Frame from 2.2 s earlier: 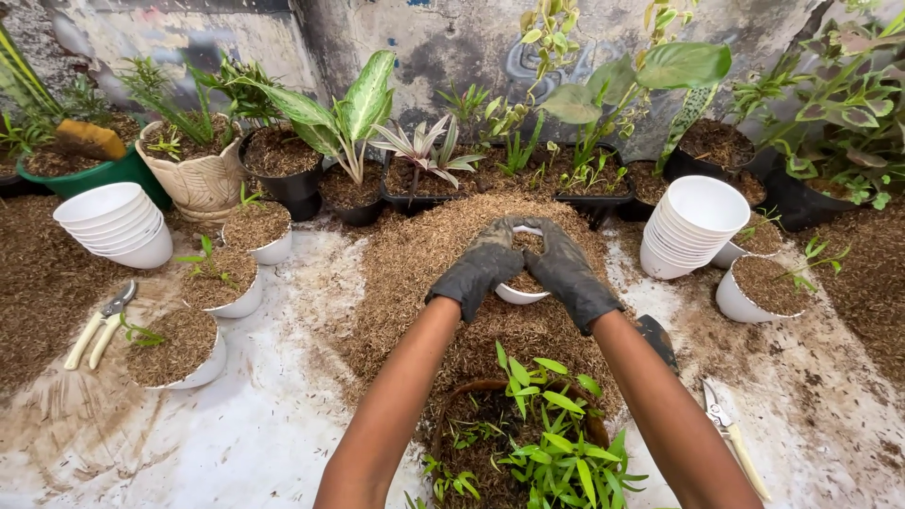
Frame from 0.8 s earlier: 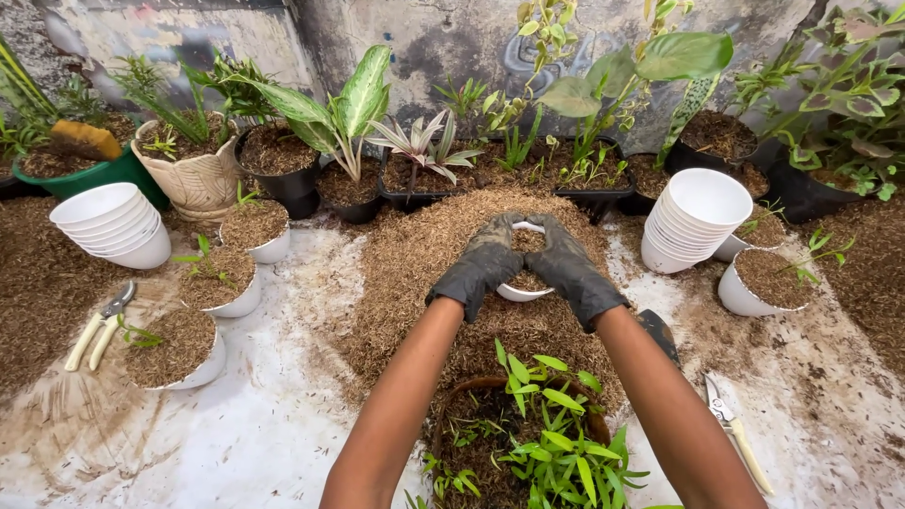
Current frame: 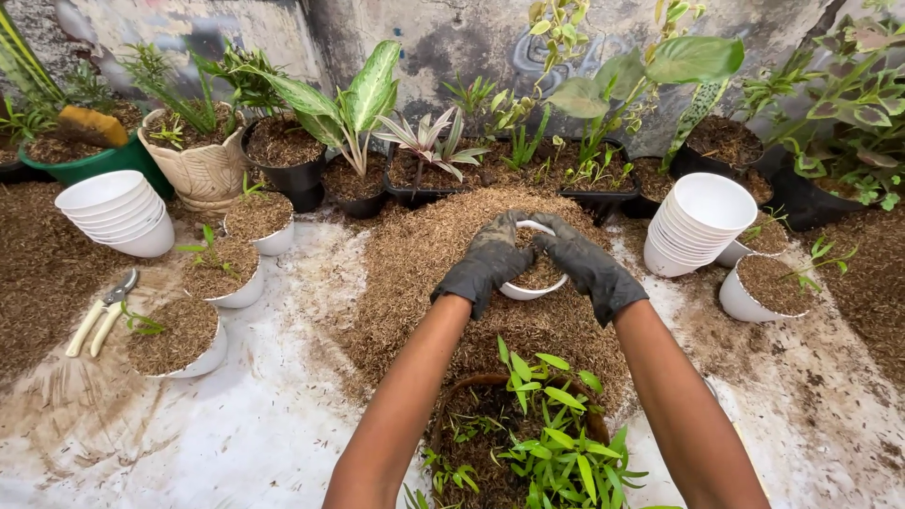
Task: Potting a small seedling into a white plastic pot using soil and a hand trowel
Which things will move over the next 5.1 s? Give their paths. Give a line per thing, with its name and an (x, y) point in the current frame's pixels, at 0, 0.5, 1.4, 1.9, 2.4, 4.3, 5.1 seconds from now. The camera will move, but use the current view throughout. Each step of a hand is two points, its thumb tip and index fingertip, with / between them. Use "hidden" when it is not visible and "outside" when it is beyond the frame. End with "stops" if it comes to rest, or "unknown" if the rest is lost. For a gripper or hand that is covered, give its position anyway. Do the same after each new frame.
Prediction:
left hand: (537, 251)/(529, 223) (539, 251)/(530, 223) (482, 230)/(477, 230) (452, 406)/(457, 399) (466, 378)/(479, 388) (418, 416)/(439, 419) (433, 463)/(449, 443)
right hand: (536, 241)/(530, 221) (515, 257)/(527, 230) (585, 213)/(585, 199) (561, 232)/(570, 217) (557, 231)/(563, 221) (560, 243)/(560, 231) (559, 241)/(561, 231)

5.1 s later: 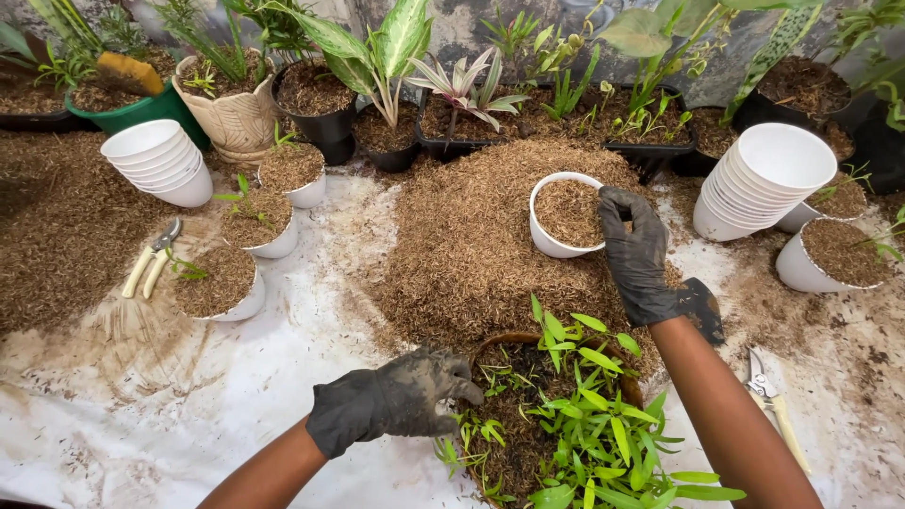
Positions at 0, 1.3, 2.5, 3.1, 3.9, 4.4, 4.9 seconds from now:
left hand: (461, 420)/(477, 402) (434, 339)/(467, 359) (401, 388)/(439, 391) (436, 390)/(449, 399) (472, 444)/(492, 407) (452, 405)/(462, 409) (461, 404)/(434, 421)

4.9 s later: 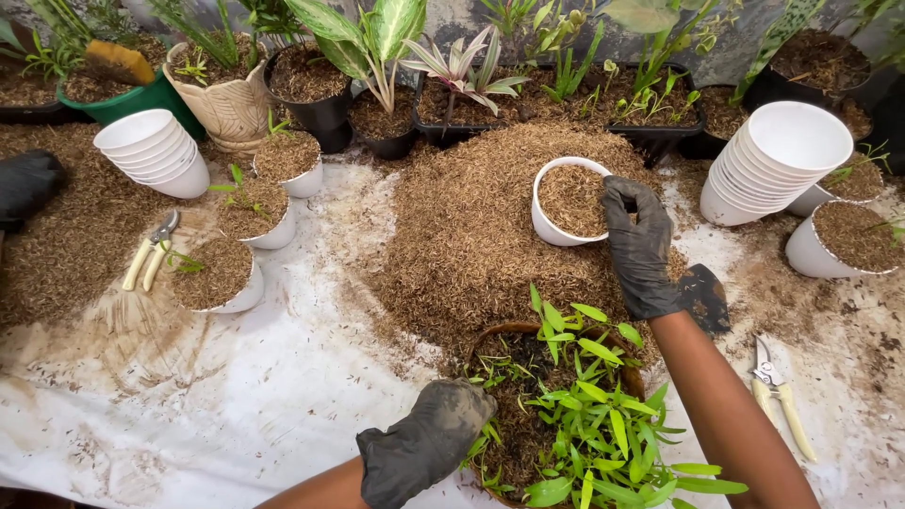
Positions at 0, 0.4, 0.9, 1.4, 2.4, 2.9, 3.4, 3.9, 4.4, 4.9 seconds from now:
small green seedling: (485, 436) (485, 431) (485, 409) (494, 326) (545, 207) (594, 176) (623, 168) (611, 174) (616, 173) (589, 167)
left hand: (463, 392)/(436, 409) (457, 389)/(441, 409) (477, 425)/(473, 406) (504, 327)/(502, 323) (543, 224)/(544, 203) (538, 183)/(530, 178) (576, 205)/(574, 190) (588, 208)/(570, 194) (563, 196)/(559, 178) (536, 228)/(532, 217)
right hand: (611, 193)/(612, 180) (610, 192)/(611, 180) (606, 186)/(611, 174) (612, 178)/(619, 167) (556, 233)/(553, 207) (583, 202)/(585, 190) (587, 188)/(594, 181) (584, 198)/(593, 190) (585, 189)/(593, 179) (562, 181)/(570, 174)

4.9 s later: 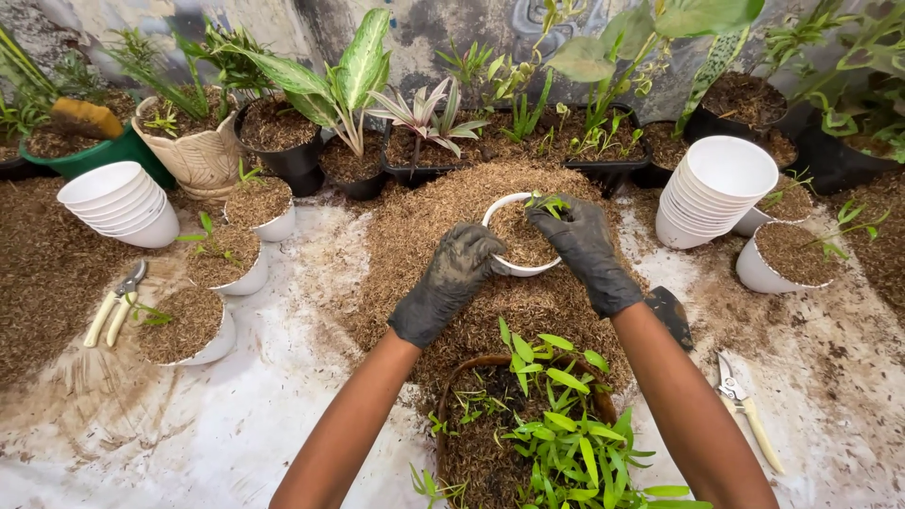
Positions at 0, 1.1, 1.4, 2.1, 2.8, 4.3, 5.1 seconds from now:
small green seedling: (544, 205) (546, 209) (552, 209) (544, 216) (545, 215) (534, 225) (534, 225)
left hand: (505, 260)/(502, 250) (516, 220)/(512, 218) (516, 218)/(517, 222) (523, 231)/(516, 231) (539, 269)/(531, 264) (544, 279)/(543, 241) (544, 278)/(543, 239)
right hand: (525, 216)/(532, 210) (527, 210)/(538, 208) (529, 214)/(537, 212) (526, 228)/(532, 220) (525, 230)/(530, 226) (654, 365)/(667, 377) (661, 352)/(674, 348)

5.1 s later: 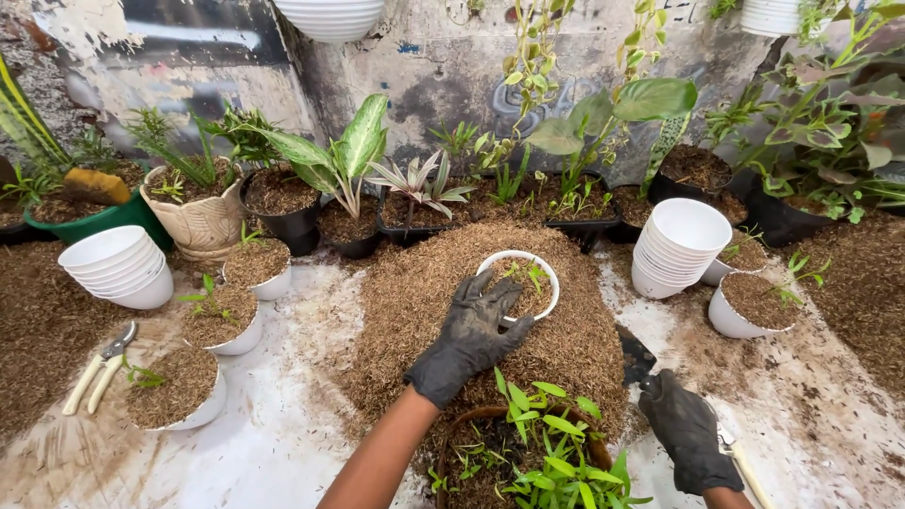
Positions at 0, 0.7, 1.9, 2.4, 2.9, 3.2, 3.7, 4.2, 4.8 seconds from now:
black hand trowel: (635, 359) (599, 270) (554, 263) (581, 285) (580, 310) (574, 311) (564, 313) (636, 320) (636, 375)
left hand: (532, 324)/(528, 288) (529, 328)/(521, 294) (527, 323)/(514, 303) (514, 311)/(506, 284) (531, 302)/(518, 273) (532, 302)/(517, 266) (515, 309)/(506, 283) (471, 284)/(477, 271) (493, 303)/(496, 293)
right hand: (646, 395)/(658, 391) (604, 306)/(619, 304) (597, 299)/(603, 280) (620, 323)/(626, 319) (618, 335)/(635, 357) (614, 341)/(630, 359) (604, 355)/(611, 351) (668, 357)/(674, 367) (652, 395)/(674, 402)

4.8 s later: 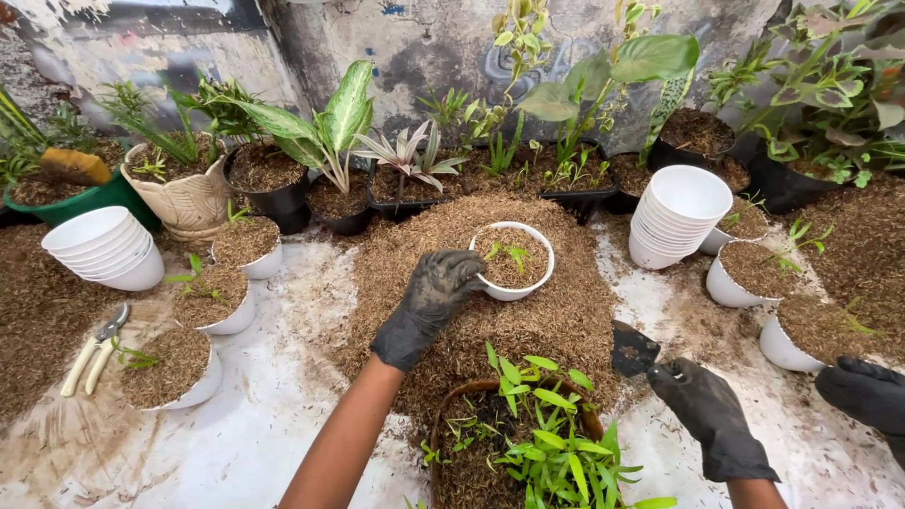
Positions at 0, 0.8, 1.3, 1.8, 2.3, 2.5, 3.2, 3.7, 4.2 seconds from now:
small green seedling: (509, 254) (521, 273) (516, 239) stops
black hand trowel: (632, 351) (632, 331) (624, 330) (582, 278) (586, 265) (595, 265) (563, 269) (557, 266) (550, 264)
left hand: (486, 281)/(490, 271) (507, 288)/(498, 289) (472, 236)/(492, 234) (494, 277)/(495, 233) (500, 291)/(504, 253) (493, 282)/(495, 257) (492, 283)/(493, 269) (490, 283)/(488, 271) (504, 288)/(496, 260)
right hand: (648, 370)/(670, 377) (649, 363)/(655, 371) (648, 368)/(651, 376) (609, 300)/(625, 311) (619, 274)/(658, 292) (634, 277)/(669, 297) (601, 302)/(614, 317) (589, 310)/(597, 293) (584, 310)/(593, 291)

